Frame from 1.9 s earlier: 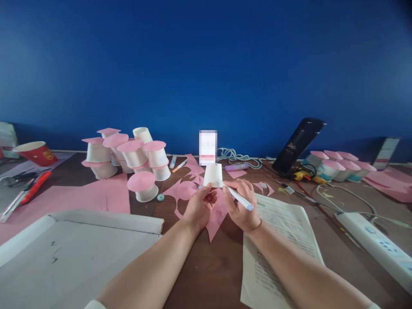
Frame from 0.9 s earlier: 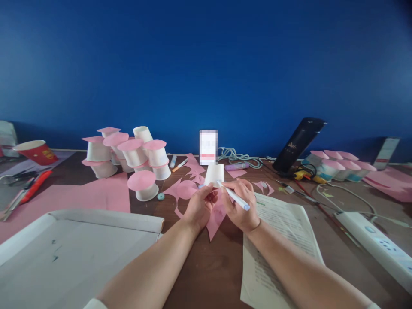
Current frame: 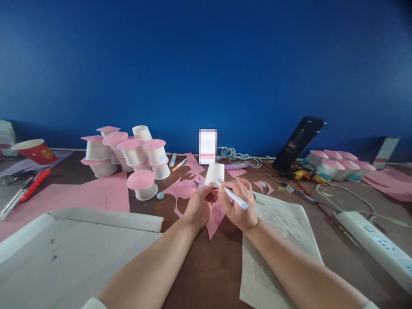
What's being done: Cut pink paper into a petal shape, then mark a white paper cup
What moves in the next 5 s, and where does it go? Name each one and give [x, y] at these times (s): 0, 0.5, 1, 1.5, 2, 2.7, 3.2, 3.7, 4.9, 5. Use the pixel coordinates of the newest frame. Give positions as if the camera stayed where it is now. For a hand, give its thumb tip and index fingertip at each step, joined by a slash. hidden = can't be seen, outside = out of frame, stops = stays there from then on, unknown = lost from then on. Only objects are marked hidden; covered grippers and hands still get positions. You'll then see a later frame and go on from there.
white paper cup: [215, 174] [215, 174] [213, 173] [209, 169] [209, 169] [209, 168] [210, 170] stops
white marker with lavender end: [234, 197] [234, 196] [235, 197] [241, 187] [233, 200] stops
left hand: [214, 184]/[213, 184] [213, 183]/[213, 184] [211, 183]/[211, 184] [205, 181]/[206, 180] [203, 180]/[205, 180] [205, 178]/[207, 180] [208, 184]/[208, 183] stops
right hand: [222, 189]/[221, 186] [222, 189]/[221, 186] [223, 190]/[221, 185] [231, 181]/[229, 178] [223, 192]/[219, 185] stops

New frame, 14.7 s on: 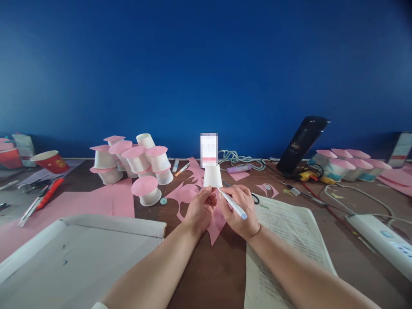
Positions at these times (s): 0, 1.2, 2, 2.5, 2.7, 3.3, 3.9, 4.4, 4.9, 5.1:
white marker with lavender end: [233, 203] [230, 208] [235, 203] [235, 203] [234, 202] [233, 204] [233, 203] [243, 193] [247, 192] [247, 193]
right hand: [223, 196]/[221, 192] [219, 200]/[216, 196] [224, 196]/[222, 191] [225, 195]/[222, 191] [225, 195]/[222, 191] [224, 196]/[221, 193] [223, 196]/[221, 192] [233, 184]/[230, 180] [228, 186]/[231, 183] [228, 187]/[231, 183]

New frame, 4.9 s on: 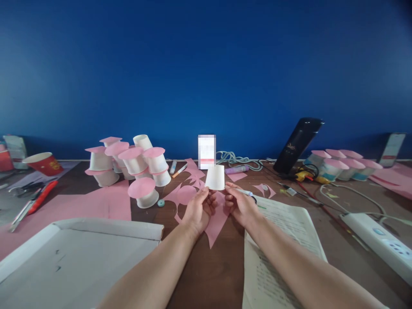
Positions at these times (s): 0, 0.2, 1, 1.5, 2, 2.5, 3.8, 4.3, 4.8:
white marker with lavender end: [245, 193] [245, 193] [238, 198] [233, 200] stops
right hand: [225, 187]/[229, 183] [225, 188]/[228, 184] [227, 189]/[223, 180] [222, 194]/[221, 191] stops

